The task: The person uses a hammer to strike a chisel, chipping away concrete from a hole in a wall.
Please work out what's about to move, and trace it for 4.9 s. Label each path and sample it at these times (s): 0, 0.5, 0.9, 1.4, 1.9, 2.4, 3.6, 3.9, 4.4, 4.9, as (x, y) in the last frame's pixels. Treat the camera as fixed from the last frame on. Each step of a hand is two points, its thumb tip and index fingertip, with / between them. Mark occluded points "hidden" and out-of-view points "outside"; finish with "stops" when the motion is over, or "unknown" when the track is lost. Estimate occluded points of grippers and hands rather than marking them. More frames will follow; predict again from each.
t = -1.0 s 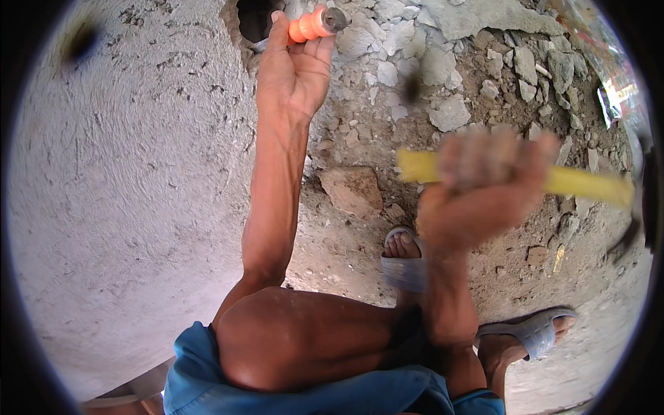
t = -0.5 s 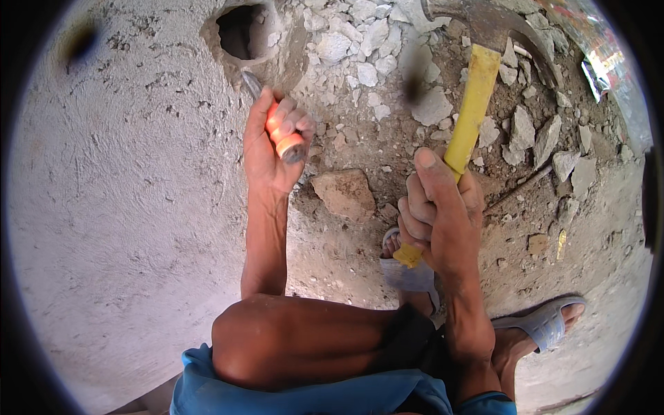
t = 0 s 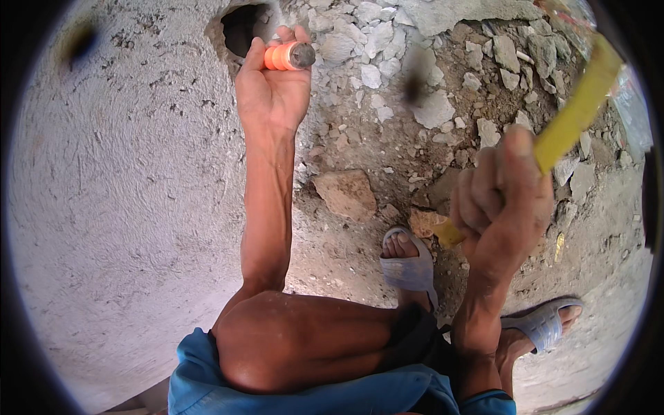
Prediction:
chisel with orange grip: (278, 57) (264, 53) (376, 125) (449, 168) (449, 168) (449, 168) (451, 168) (423, 138) (312, 81) (447, 137)
claw hammer with yellow handle: (563, 130) (541, 146) (578, 153) (569, 147) (573, 158) (570, 161) (573, 151) stops
left hand: (252, 42)/(270, 41) (242, 40)/(258, 34) (393, 142)/(389, 126) (295, 11)/(263, 16) (319, 48)/(320, 27) (271, 22)/(238, 22) (436, 190)/(437, 154) (420, 164)/(424, 156) (317, 81)/(334, 84) (430, 152)/(424, 131)
right hand: (522, 129)/(509, 182) (497, 136)/(472, 183) (562, 165)/(540, 196) (556, 154)/(544, 176) (562, 161)/(548, 179) (558, 164)/(546, 176) (560, 163)/(549, 174) (559, 160)/(548, 174) (557, 158)/(545, 175) (560, 154)/(547, 176)

